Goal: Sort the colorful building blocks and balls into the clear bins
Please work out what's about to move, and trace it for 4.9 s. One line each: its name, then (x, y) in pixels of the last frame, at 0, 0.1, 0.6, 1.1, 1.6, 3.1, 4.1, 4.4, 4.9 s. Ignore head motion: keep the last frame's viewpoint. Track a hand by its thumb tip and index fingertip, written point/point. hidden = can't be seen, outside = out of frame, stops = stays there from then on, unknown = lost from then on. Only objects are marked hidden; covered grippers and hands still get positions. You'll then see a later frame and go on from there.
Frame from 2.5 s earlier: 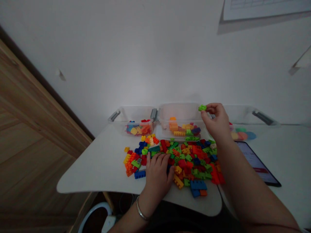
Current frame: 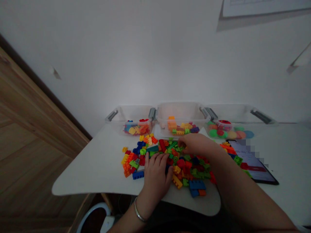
small lime green block: (182, 144) (183, 138) (202, 107) (194, 113) hidden hidden hidden hidden hidden
small lime green block: hidden hidden hidden hidden hidden (168, 150) (209, 104) (196, 113) hidden
right hand: (185, 150)/(181, 147) (186, 143)/(181, 141) (204, 110)/(204, 106) (196, 116)/(195, 111) (198, 114)/(196, 108) (170, 152)/(168, 149) (208, 107)/(214, 102) (196, 115)/(197, 109) (196, 116)/(194, 112)

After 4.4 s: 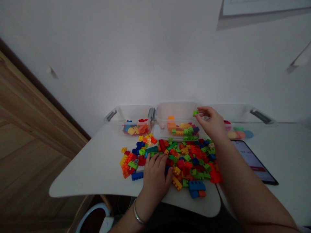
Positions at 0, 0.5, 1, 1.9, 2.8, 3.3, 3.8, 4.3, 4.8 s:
small orange block: hidden hidden hidden (175, 146) (193, 113) hidden hidden hidden hidden
right hand: (196, 115)/(197, 109) (196, 116)/(194, 112) (183, 141)/(178, 139) (176, 150)/(174, 147) (194, 114)/(195, 112) (195, 115)/(194, 112) (178, 148)/(174, 145) (174, 158)/(169, 155) (173, 157)/(170, 153)

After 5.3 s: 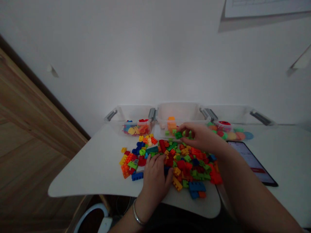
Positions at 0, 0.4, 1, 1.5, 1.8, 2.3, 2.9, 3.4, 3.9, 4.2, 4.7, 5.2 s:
small green block: (178, 135) (209, 105) hidden hidden hidden hidden hidden hidden hidden hidden hidden hidden
long green block: (173, 146) (173, 146) (173, 146) (173, 146) (173, 146) (173, 146) (178, 131) (192, 111) (185, 126) stops
right hand: (182, 139)/(178, 133) (207, 110)/(210, 106) (196, 117)/(195, 115) (182, 138)/(178, 137) (180, 144)/(173, 143) (180, 146)/(175, 143) (188, 133)/(184, 128) (192, 119)/(198, 116) (191, 120)/(193, 117) (192, 125)/(189, 123) (188, 145)/(182, 144) (184, 146)/(183, 144)

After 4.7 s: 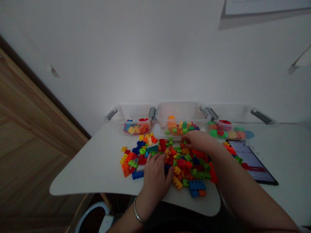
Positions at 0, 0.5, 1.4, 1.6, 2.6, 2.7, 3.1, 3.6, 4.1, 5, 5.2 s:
small orange block: hidden hidden (181, 142) (181, 142) (193, 114) hidden hidden hidden hidden hidden hidden
right hand: (187, 144)/(182, 143) (184, 145)/(183, 143) (183, 145)/(182, 144) (182, 144)/(181, 144) (194, 117)/(195, 113) (195, 117)/(195, 113) (200, 117)/(198, 115) (190, 141)/(187, 141) (188, 144)/(182, 143) (184, 145)/(179, 142) (183, 145)/(179, 143)

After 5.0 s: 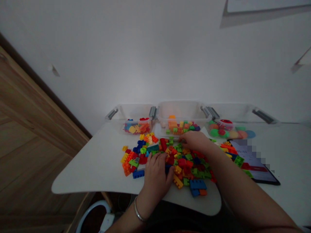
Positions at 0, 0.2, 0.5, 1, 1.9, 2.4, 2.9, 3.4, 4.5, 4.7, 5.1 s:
lime green sloped block: hidden hidden (178, 138) (216, 103) hidden hidden hidden hidden hidden hidden hidden
small yellow block: hidden hidden hidden hidden (186, 150) (186, 150) (186, 150) (184, 148) (191, 122) (208, 106) (199, 112)
right hand: (184, 144)/(180, 142) (184, 145)/(179, 143) (183, 138)/(179, 135) (212, 108)/(215, 101) (199, 115)/(199, 109) (191, 144)/(187, 145) (190, 146)/(184, 144) (188, 145)/(184, 144) (193, 126)/(190, 121) (208, 111)/(207, 104) (200, 114)/(200, 110)

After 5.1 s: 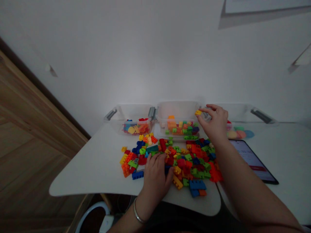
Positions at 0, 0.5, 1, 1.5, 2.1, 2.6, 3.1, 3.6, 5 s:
small yellow block: hidden hidden hidden hidden (182, 145) (189, 120) (190, 115) hidden hidden
right hand: (199, 114)/(200, 110) (200, 114)/(200, 109) (187, 147)/(182, 144) (185, 148)/(181, 144) (184, 146)/(182, 145) (188, 125)/(188, 119) (191, 118)/(192, 114) (190, 119)/(189, 116) (189, 146)/(183, 145)

